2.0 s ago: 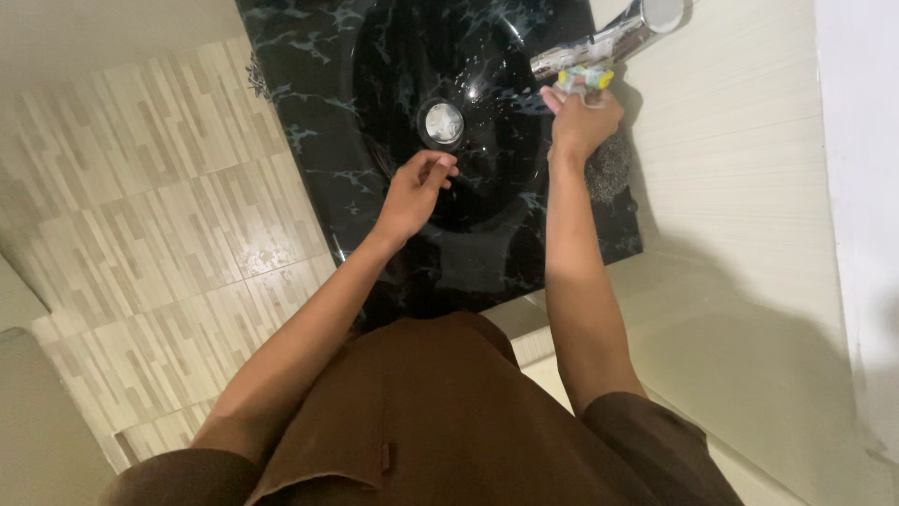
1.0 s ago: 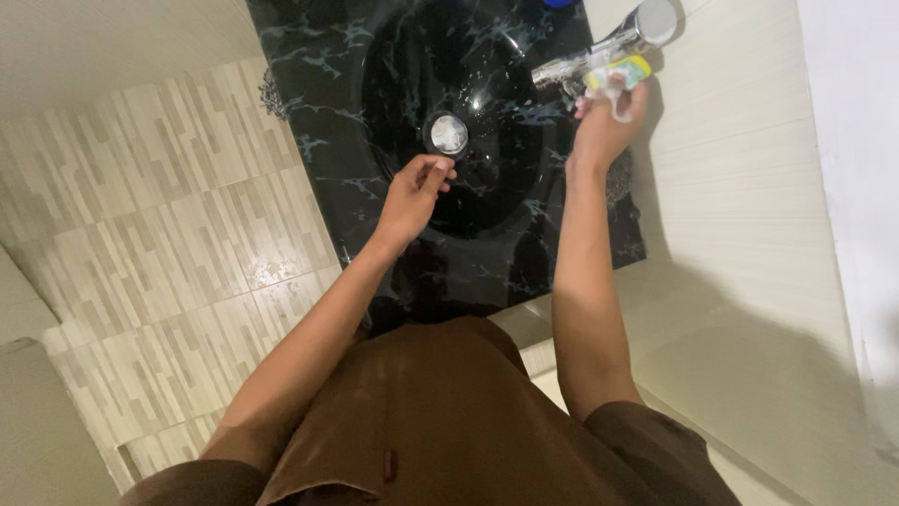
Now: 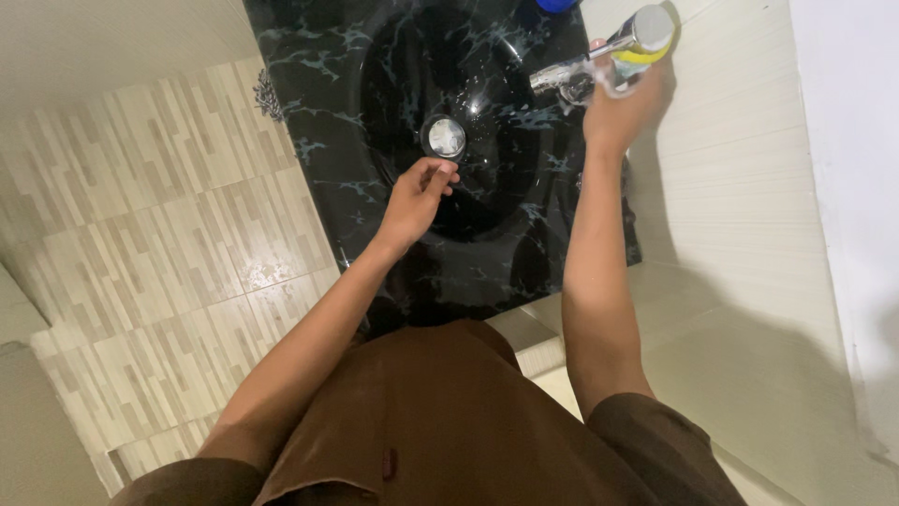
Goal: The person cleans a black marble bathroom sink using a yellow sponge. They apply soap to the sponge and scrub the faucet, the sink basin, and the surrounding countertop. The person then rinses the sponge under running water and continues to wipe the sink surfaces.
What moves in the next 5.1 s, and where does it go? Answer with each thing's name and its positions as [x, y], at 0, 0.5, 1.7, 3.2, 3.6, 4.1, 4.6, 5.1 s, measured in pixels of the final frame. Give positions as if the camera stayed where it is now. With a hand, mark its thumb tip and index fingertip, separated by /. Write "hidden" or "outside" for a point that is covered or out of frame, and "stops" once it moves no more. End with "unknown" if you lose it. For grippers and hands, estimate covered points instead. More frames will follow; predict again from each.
yellow sponge: [639, 58] [636, 103] hidden [609, 118] [599, 128] [571, 104] [554, 128] [595, 95]
right hand: [600, 51]/[645, 44] [630, 116]/[652, 77] outside [599, 94]/[631, 64] [620, 103]/[651, 80] [545, 137]/[586, 96] [561, 121]/[563, 116] [567, 106]/[605, 84]

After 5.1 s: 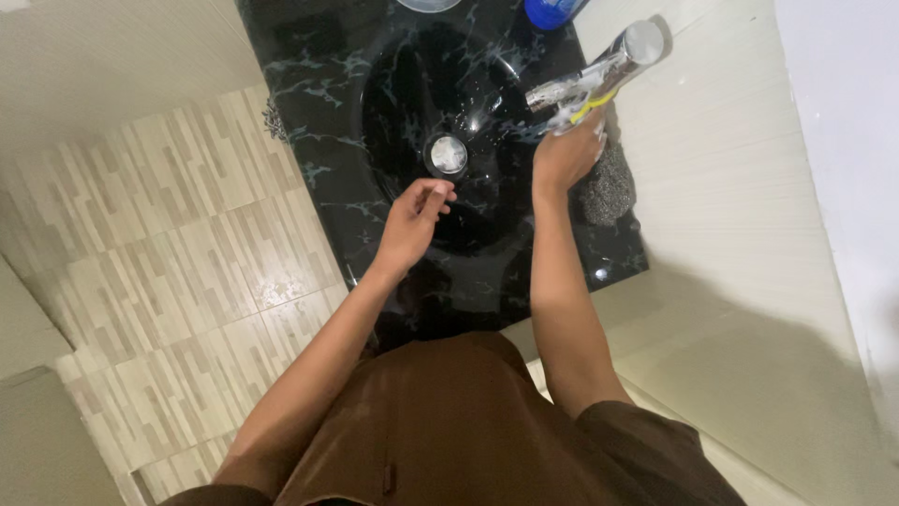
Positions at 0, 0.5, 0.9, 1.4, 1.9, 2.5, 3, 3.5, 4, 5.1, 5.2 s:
yellow sponge: [590, 108] [612, 91] [639, 75] [637, 48] [602, 97] [550, 118] [554, 119] [639, 104] [636, 17] [618, 35] [629, 33]
left hand: [443, 188]/[452, 188] [449, 188]/[459, 188] [447, 187]/[456, 189] [445, 188]/[454, 187] [442, 190]/[449, 190] [445, 191]/[454, 191] [445, 185]/[454, 185] [435, 185]/[444, 185] [430, 178]/[440, 178] stops
right hand: [563, 121]/[600, 97] [582, 107]/[616, 88] [622, 94]/[647, 73] [650, 75]/[640, 15] [581, 144]/[606, 94] [545, 144]/[539, 116] [557, 148]/[559, 116] [647, 118]/[651, 98] [631, 34]/[617, 29] [619, 14]/[624, 27] [640, 3]/[640, 13]

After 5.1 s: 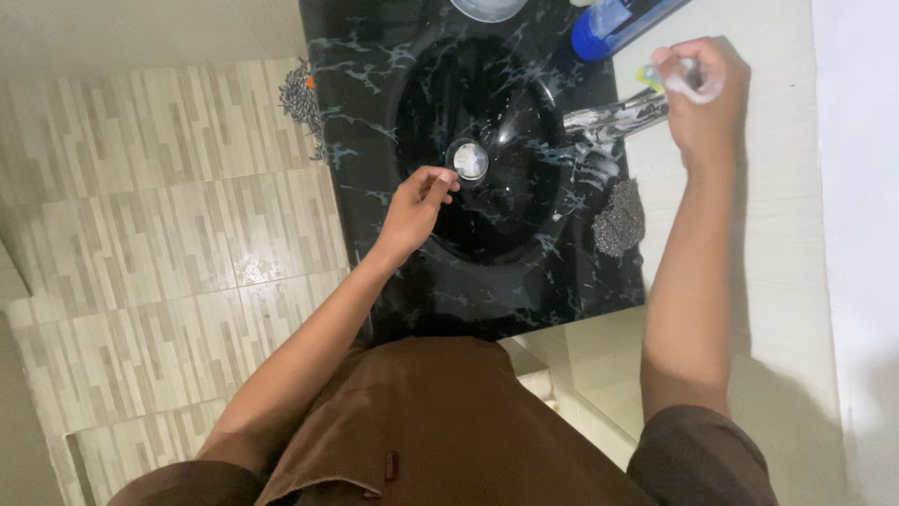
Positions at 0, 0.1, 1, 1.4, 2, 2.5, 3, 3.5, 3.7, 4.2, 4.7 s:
yellow sponge: [656, 76] [666, 75] [640, 88] [590, 100] [509, 162] [480, 177] [596, 128] [592, 121] [586, 122] [558, 123] [547, 108]
left hand: [448, 175]/[455, 177] [450, 176]/[458, 178] [464, 188]/[471, 191] [471, 192]/[478, 194] [468, 192]/[468, 185] [473, 186]/[478, 180] [477, 206]/[482, 188] [461, 199]/[469, 191] [463, 200]/[471, 192] [465, 198]/[474, 191] [457, 193]/[466, 188]
right hand: [660, 56]/[662, 69] [681, 50]/[680, 60] [660, 66]/[650, 69] [594, 70]/[609, 80] [525, 152]/[520, 148] [500, 187]/[518, 166] [595, 147]/[605, 117] [604, 146]/[599, 118] [594, 151]/[596, 106] [553, 101]/[564, 118] [544, 84]/[551, 105]

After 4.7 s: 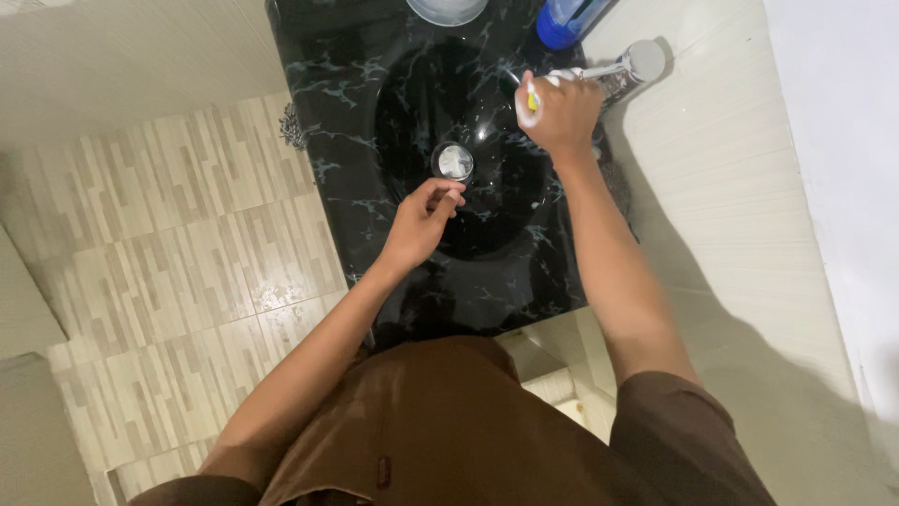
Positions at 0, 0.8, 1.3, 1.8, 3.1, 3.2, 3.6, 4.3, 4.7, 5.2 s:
yellow sponge: [534, 101] [544, 106] [553, 110] [564, 115] [608, 156] [613, 142] [611, 123] [628, 105] [620, 97] [599, 88]
left hand: [453, 195]/[461, 189] [451, 193]/[461, 193] [449, 193]/[459, 193] [440, 193]/[448, 192] [452, 191]/[462, 191] [455, 192]/[464, 193] [460, 194]/[469, 195] [473, 193]/[481, 194] [471, 192]/[480, 193] [465, 193]/[474, 192]
right hand: [527, 77]/[537, 97] [534, 90]/[549, 102] [540, 84]/[551, 104] [546, 108]/[568, 86] [599, 159]/[604, 147] [605, 139]/[612, 126] [598, 133]/[607, 108] [604, 145]/[644, 107] [596, 140]/[643, 95] [574, 130]/[607, 75]

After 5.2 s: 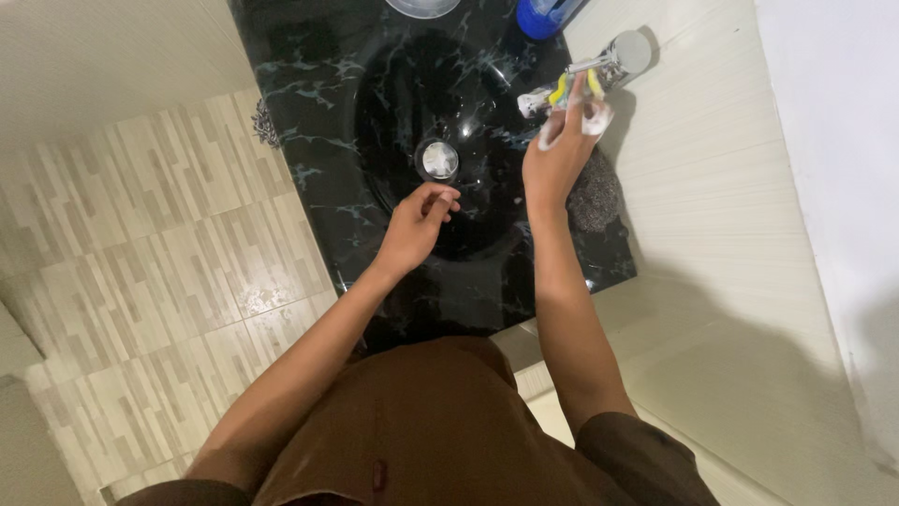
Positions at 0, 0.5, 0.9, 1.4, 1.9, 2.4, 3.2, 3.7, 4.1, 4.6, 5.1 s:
yellow sponge: [575, 89] [652, 114] [620, 52] [650, 70] [659, 10] [657, 22] [660, 76] [584, 116] [612, 110] [610, 99] [579, 125]
right hand: [552, 130]/[582, 75] [645, 130]/[651, 116] [617, 57]/[618, 26] [662, 66]/[669, 44] outside [656, 16]/[638, 10] [648, 48]/[637, 30] [578, 84]/[578, 57] [613, 93]/[619, 47] [591, 60]/[627, 56] [597, 93]/[612, 83]

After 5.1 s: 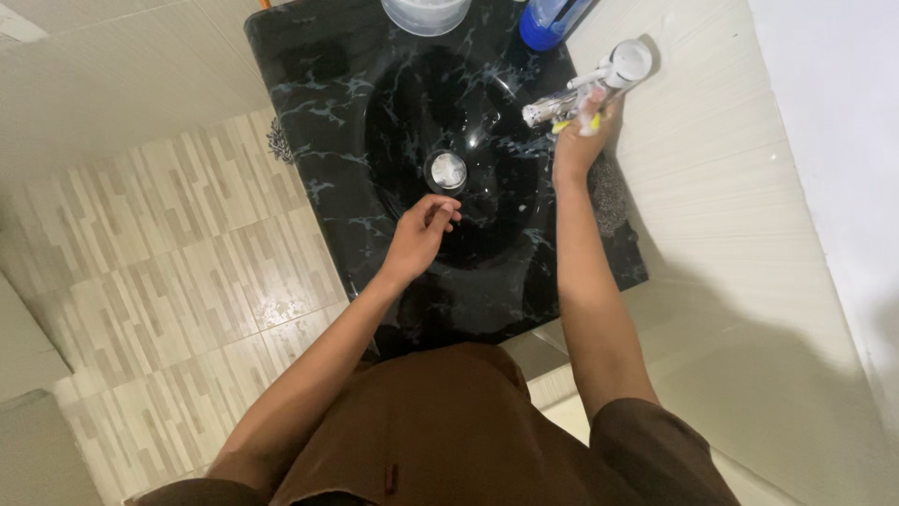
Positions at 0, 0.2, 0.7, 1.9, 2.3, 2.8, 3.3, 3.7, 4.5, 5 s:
yellow sponge: [577, 124] [557, 144] [444, 229] [466, 221] [498, 205] [478, 221] [435, 200] [473, 178] [466, 205] [448, 214]
left hand: [449, 207]/[458, 206] [450, 206]/[458, 205] [440, 226]/[444, 209] [421, 234]/[417, 218] [413, 226]/[411, 213] [407, 217]/[405, 205] [403, 212]/[401, 204] [408, 212]/[406, 205] [407, 214]/[408, 207] [417, 223]/[415, 199]
right hand: [594, 92]/[609, 80] [580, 117]/[592, 107] [438, 221]/[431, 212] [457, 228]/[459, 213] [482, 220]/[483, 202] [475, 224]/[477, 213] [420, 194]/[436, 212] [465, 190]/[477, 174] [460, 204]/[470, 193] [442, 228]/[455, 219]

